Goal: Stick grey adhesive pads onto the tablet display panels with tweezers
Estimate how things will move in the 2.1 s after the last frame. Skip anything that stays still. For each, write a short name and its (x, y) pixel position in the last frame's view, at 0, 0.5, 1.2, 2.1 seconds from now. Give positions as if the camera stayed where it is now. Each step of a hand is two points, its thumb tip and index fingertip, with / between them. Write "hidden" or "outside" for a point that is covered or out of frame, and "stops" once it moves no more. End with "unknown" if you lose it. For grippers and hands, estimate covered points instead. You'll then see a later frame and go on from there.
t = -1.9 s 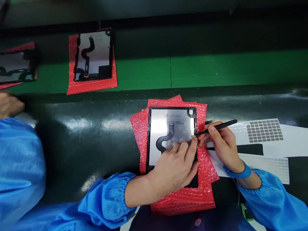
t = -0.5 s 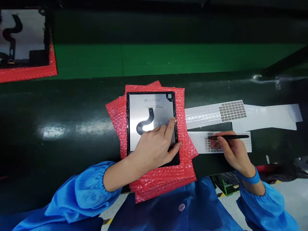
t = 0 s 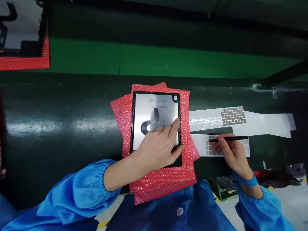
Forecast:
black tweezers: (229, 139) (214, 124) (153, 106) (155, 105)
left hand: (180, 143)/(176, 120) (174, 160)/(171, 132) (171, 167)/(161, 144) (151, 159)/(145, 133)
right hand: (219, 138)/(217, 139) (204, 123)/(203, 127) (139, 108)/(144, 114) (140, 106)/(146, 112)

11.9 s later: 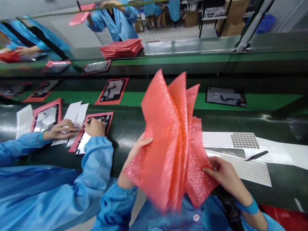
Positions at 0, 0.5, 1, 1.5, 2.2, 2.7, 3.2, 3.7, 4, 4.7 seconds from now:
black tweezers: (257, 156) (257, 156) (257, 156) (257, 156) (257, 156) (257, 156) (257, 156) (254, 153) (255, 151) (233, 149)
tablet display panel with flex cable: (226, 97) (226, 97) (226, 97) (226, 97) (199, 94) (195, 94) (192, 103) (187, 116) (181, 144) (180, 142)
stack of red bubble wrap bags: (166, 144) (177, 153) (176, 154) (179, 148) (173, 149) (176, 152) (179, 155) stops
red bubble wrap bag: (198, 164) hidden hidden hidden hidden (301, 224) stops
left hand: (154, 139)/(155, 131) (164, 145)/(157, 132) unknown

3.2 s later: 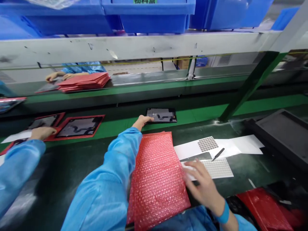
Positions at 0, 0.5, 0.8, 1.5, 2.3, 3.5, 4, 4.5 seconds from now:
black tweezers: (218, 155) (220, 155) (219, 153) (204, 156) (210, 180) (207, 150) (192, 138) (189, 136)
tablet display panel with flex cable: (163, 123) (160, 137) (157, 163) (156, 161) (154, 158) (159, 166) (160, 170) (159, 170)
sheet of dark grey adhesive pads: (199, 147) (199, 147) (199, 147) (197, 144) (181, 142) stops
sheet of light grey adhesive pads: (209, 169) (209, 169) (209, 169) (209, 169) (204, 167) (188, 150) stops
right hand: (187, 176)/(183, 171) (216, 151)/(220, 154) (218, 152)/(221, 144) (202, 158)/(198, 151) (210, 181)/(200, 169) (203, 149)/(197, 153) (192, 133)/(189, 142) (184, 135)/(185, 140)

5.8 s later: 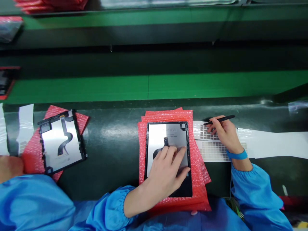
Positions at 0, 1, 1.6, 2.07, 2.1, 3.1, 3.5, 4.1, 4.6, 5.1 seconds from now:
black tweezers: (219, 120) (208, 138) (207, 138) (206, 138) (206, 138) (220, 136) (221, 145) (219, 144) (214, 142) (164, 138)
left hand: (185, 167)/(185, 149) (188, 168)/(188, 153) (188, 168)/(189, 153) (188, 168)/(189, 152) (188, 168)/(189, 152) (188, 168)/(189, 149) (187, 165)/(188, 147) (188, 166)/(188, 147) (184, 186)/(180, 152) (177, 180)/(177, 162)
right hand: (212, 118)/(210, 121) (201, 138)/(199, 141) (200, 138)/(199, 141) (200, 138)/(198, 141) (200, 138)/(198, 141) (215, 135)/(211, 137) (213, 146)/(211, 146) (210, 144)/(210, 147) (205, 140)/(202, 145) (153, 137)/(159, 142)

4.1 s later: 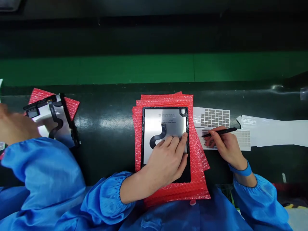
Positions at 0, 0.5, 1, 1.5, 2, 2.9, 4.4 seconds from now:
black tweezers: (220, 132) (216, 128) (160, 124) (158, 123) (159, 123) (159, 122) outside
left hand: (185, 154)/(186, 135) (180, 173)/(178, 140) (174, 168)/(174, 150) (173, 160)/(168, 148) (168, 166)/(169, 150) (168, 185)/(166, 153) unknown
right hand: (211, 132)/(209, 135) (206, 126)/(202, 131) (147, 123)/(155, 128) (146, 123)/(154, 127) (148, 122)/(154, 128) (146, 121)/(154, 126) outside

